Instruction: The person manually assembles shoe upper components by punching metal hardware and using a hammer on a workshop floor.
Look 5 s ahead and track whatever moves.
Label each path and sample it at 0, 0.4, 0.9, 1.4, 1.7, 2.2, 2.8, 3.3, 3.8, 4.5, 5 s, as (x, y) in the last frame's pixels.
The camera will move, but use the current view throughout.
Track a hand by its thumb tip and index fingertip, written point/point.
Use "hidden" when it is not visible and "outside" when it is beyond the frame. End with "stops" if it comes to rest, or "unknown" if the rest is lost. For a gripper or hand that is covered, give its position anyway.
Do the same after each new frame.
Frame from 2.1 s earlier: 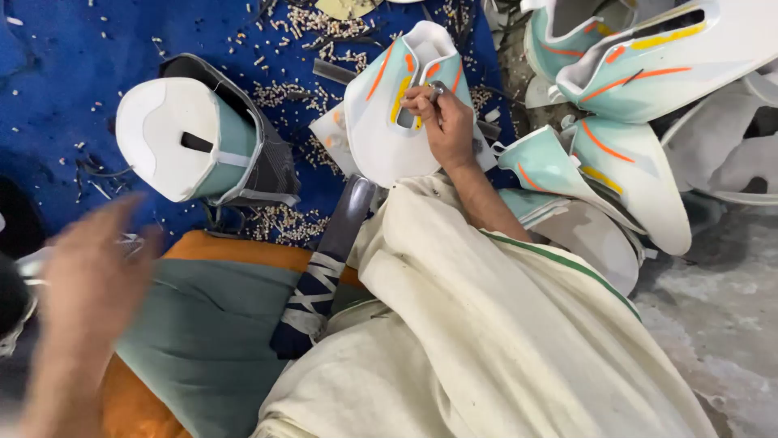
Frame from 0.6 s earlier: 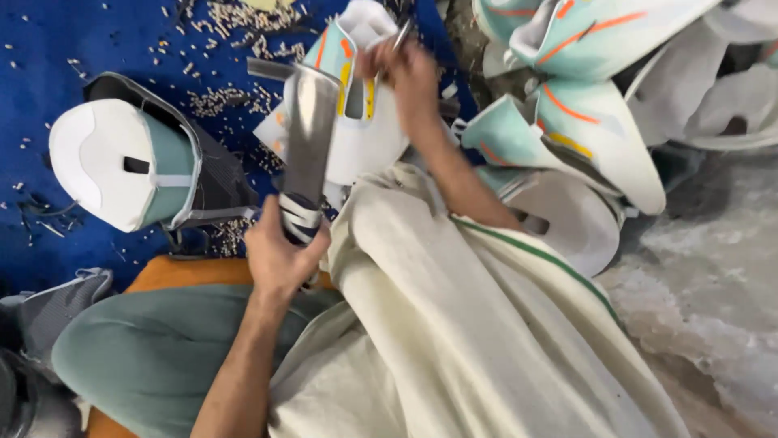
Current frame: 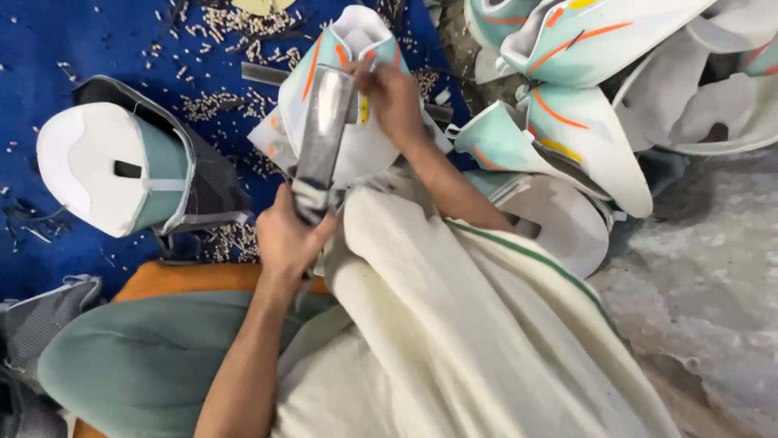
flat metal hammer bar with cloth-wrapped handle: (316, 170) (263, 230) (190, 300) (260, 151) (336, 127) (190, 270) (194, 186) (249, 177) (266, 168) (193, 306) (151, 149)
metal hole punch: (371, 71) (370, 60) (384, 35) (400, 33) (379, 52) (343, 85) (349, 78) (354, 60) (359, 49) (358, 41) (364, 24)
left hand: (330, 210)/(302, 201) (333, 201)/(300, 184) (325, 234)/(268, 207) (327, 208)/(289, 187) (346, 182)/(308, 156) (268, 301)/(224, 280) (302, 252)/(258, 237) (308, 237)/(266, 223) (313, 217)/(280, 203) (320, 213)/(272, 197) (293, 225)/(242, 191)
right hand: (359, 73)/(352, 70) (356, 65)/(360, 73) (373, 35)/(367, 34) (396, 23)/(389, 31) (367, 63)/(368, 48) (332, 87)/(328, 90) (339, 75)/(336, 79) (348, 49)/(341, 54) (357, 36)/(346, 41) (351, 44)/(348, 55) (351, 20)/(351, 30)

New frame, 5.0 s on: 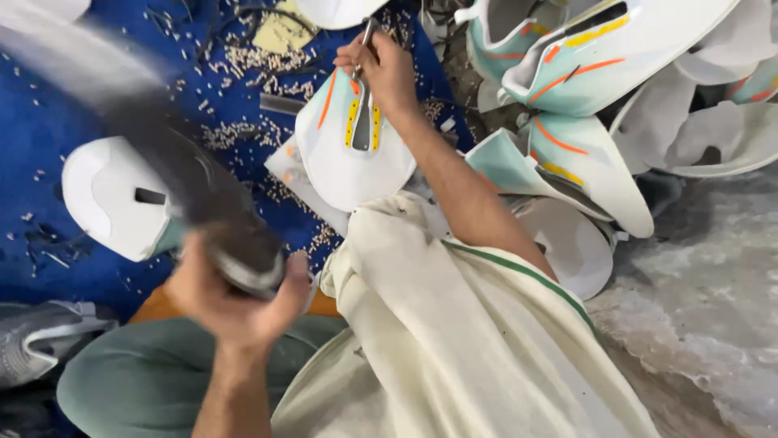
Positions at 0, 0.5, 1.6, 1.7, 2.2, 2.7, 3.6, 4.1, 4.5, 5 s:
flat metal hammer bar with cloth-wrapped handle: (194, 183) (275, 269) (233, 351) (233, 351) (233, 351) (233, 351) (260, 250) (296, 198) (263, 283) (226, 320)
metal hole punch: (365, 46) (406, 63) (401, 120) (408, 109) (450, 38) (386, 199) (353, 114) (388, 81) (366, 117) (375, 92)
white and mint shoe upper: (124, 198) (124, 198) (34, 127) (299, 132) (358, 56) (349, 130) stops
left hand: (298, 240)/(250, 207) (298, 298)/(266, 303) (209, 203)/(212, 194) (290, 238)/(299, 230) (315, 62)/(319, 26) (320, 211)/(344, 185) (300, 315)/(232, 242) (319, 245)/(294, 229) (337, 245)/(307, 228) (330, 251)/(301, 239)
right hand: (353, 42)/(352, 51) (424, 49)/(409, 49) (391, 124)/(369, 116) (380, 147)/(359, 133) (404, 53)/(401, 1) (392, 203)/(376, 164) (355, 127)/(352, 126) (372, 97)/(376, 109) (362, 120)/(362, 122) (363, 96)/(358, 97)

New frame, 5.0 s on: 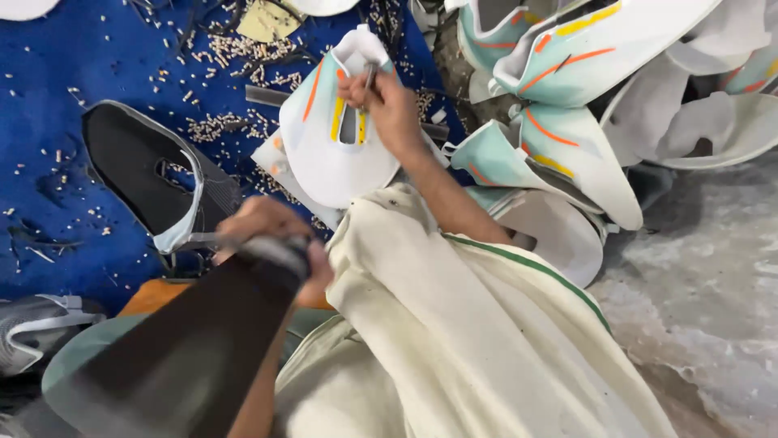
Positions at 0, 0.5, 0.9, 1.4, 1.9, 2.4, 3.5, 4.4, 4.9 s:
flat metal hammer bar with cloth-wrapped handle: (213, 322) (206, 330) (277, 165) (288, 200) (197, 256) (266, 191) (152, 412) (230, 261) (196, 333)
metal hole punch: (368, 83) (379, 69) (379, 68) (362, 78) (380, 58) (400, 55) (342, 91) (339, 86) (342, 68)
left hand: (324, 247)/(294, 235) (317, 247)/(285, 213) (322, 225)/(279, 199) (337, 202)/(304, 177) (321, 262)/(267, 214) (305, 240)/(271, 223) (253, 398)/(160, 359) (319, 220)/(275, 200) (310, 244)/(270, 227)
right hand: (356, 86)/(351, 88) (364, 68)/(360, 71) (368, 56)/(361, 60) (355, 78)/(354, 69) (375, 58)/(371, 62) (415, 36)/(401, 44) (342, 71)/(335, 76) (335, 88)/(335, 95) (341, 68)/(336, 74)

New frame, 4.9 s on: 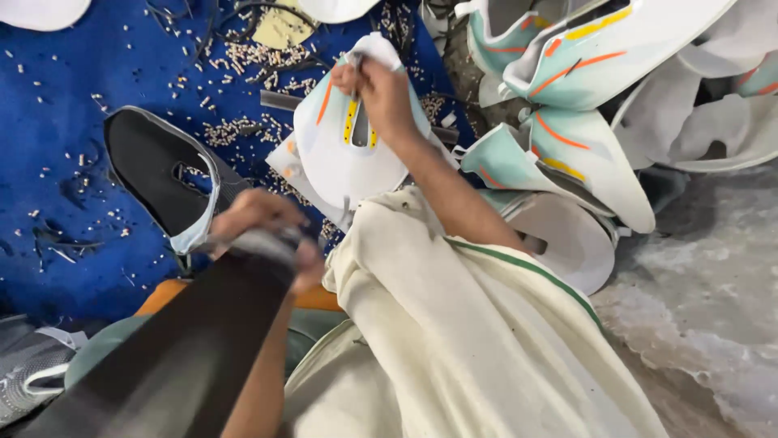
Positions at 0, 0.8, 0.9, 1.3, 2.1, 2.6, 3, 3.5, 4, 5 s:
flat metal hammer bar with cloth-wrapped handle: (207, 328) (315, 145) (296, 169) (154, 366) (244, 366) (244, 366) (244, 366) (244, 366) (244, 366) (268, 288)
metal hole punch: (354, 68) (352, 62) (379, 42) (360, 49) (454, 99) (389, 126) hidden hidden hidden (366, 112)
white and mint shoe upper: (353, 130) (353, 130) (353, 130) (353, 130) (365, 120) hidden hidden hidden hidden hidden
gray knit shoe upper with black lining: (176, 176) (176, 176) (176, 176) (176, 176) (176, 176) (162, 182) (346, 133) (345, 92) (353, 136) (352, 138)
left hand: (320, 243)/(281, 225) (326, 199)/(297, 169) (321, 215)/(294, 192) (307, 285)/(236, 246) (337, 138)/(291, 111) (221, 227)/(184, 211) (334, 234)/(322, 199) (297, 121)/(316, 91) (339, 233)/(349, 192) (297, 325)/(255, 272)
right hand: (353, 68)/(347, 74) (355, 74)/(348, 64) (369, 36)/(362, 49) (358, 46)/(353, 54) (440, 103)/(432, 88) (390, 112)/(377, 110) (388, 175)/(390, 162) (424, 84)/(386, 42) (395, 193)/(384, 164) (362, 123)/(358, 122)

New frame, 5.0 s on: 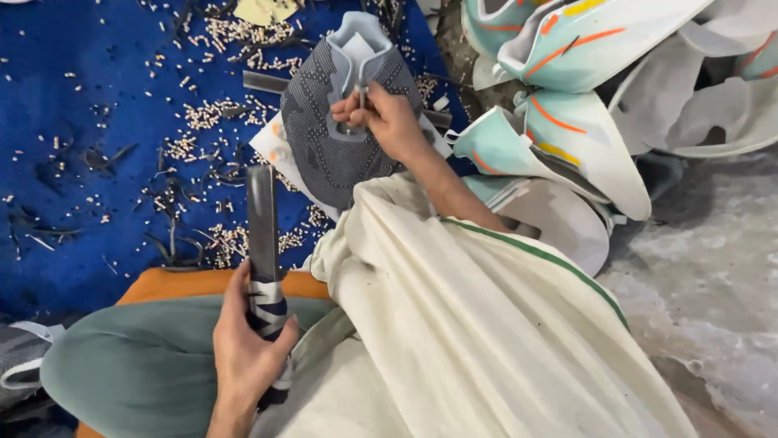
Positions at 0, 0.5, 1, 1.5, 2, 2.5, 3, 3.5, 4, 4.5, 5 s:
flat metal hammer bar with cloth-wrapped handle: (265, 274) (318, 195) hidden hidden (278, 173) (292, 169) (296, 177) hidden (134, 292) (201, 228) (225, 198)
metal hole punch: (361, 97) (369, 96) (377, 95) (373, 68) (383, 56) (396, 40) (399, 43) (334, 103) (342, 86) (343, 72) (355, 58)
left hand: (293, 316)/(248, 263) (334, 248)/(301, 222) (310, 330)/(242, 301) (316, 251)/(261, 214) (325, 234)/(285, 216) (324, 228)/(293, 205) (327, 224)/(292, 200) (273, 348)/(201, 312) (285, 265)/(232, 248) (292, 252)/(241, 234) (302, 247)/(249, 219)
right hand: (356, 109)/(352, 108) (360, 132)/(346, 119) (365, 94)/(364, 98) (372, 60)/(368, 60) (378, 44)/(369, 53) (389, 33)/(379, 44) (399, 31)/(391, 33) (325, 107)/(325, 112) (334, 80)/(331, 82) (334, 65)/(329, 67) (347, 46)/(342, 56)

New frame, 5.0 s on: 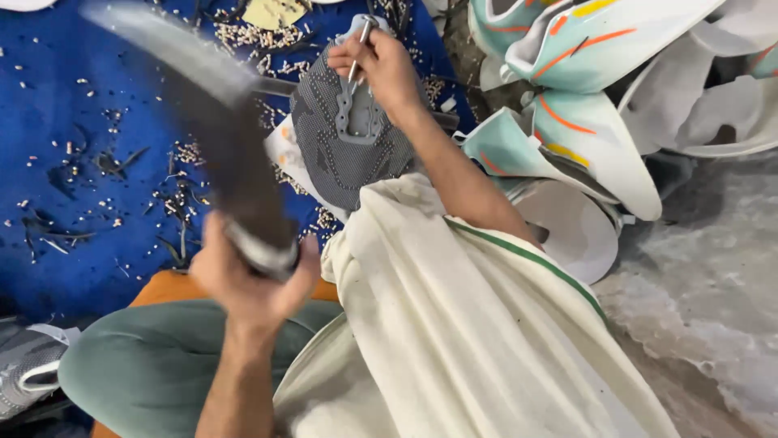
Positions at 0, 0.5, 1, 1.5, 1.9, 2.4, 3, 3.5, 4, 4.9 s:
flat metal hammer bar with cloth-wrapped handle: (241, 170) (271, 155) (290, 230) (297, 281) (297, 281) (297, 281) (297, 281) (297, 281) (286, 259) (212, 241)
metal hole punch: (359, 51) (368, 36) (413, 42) (433, 60) (426, 78) (412, 115) (400, 109) (393, 105) (353, 82) (370, 69)
gray knit shoe upper with black lining: (353, 119) (353, 119) (353, 119) (339, 27) hidden hidden hidden hidden hidden hidden
white and mint shoe upper: outside outside outside outside outside (322, 159) (347, 108) stops
left hand: (309, 236)/(257, 208) (314, 223)/(268, 191) (303, 269)/(270, 265) (285, 34)/(244, 10) (262, 195)/(249, 173) (265, 189)/(266, 149) (302, 159)/(325, 140) (330, 233)/(328, 195) (303, 296)/(260, 248) (295, 281)/(238, 240)
right hand: (350, 39)/(345, 49) (364, 26)/(356, 33) (431, 28)/(412, 28) (416, 75)/(407, 53) outside (380, 148)/(397, 63) (400, 157)/(376, 119) (381, 115)/(380, 104) (349, 96)/(350, 95) (358, 70)/(356, 76)

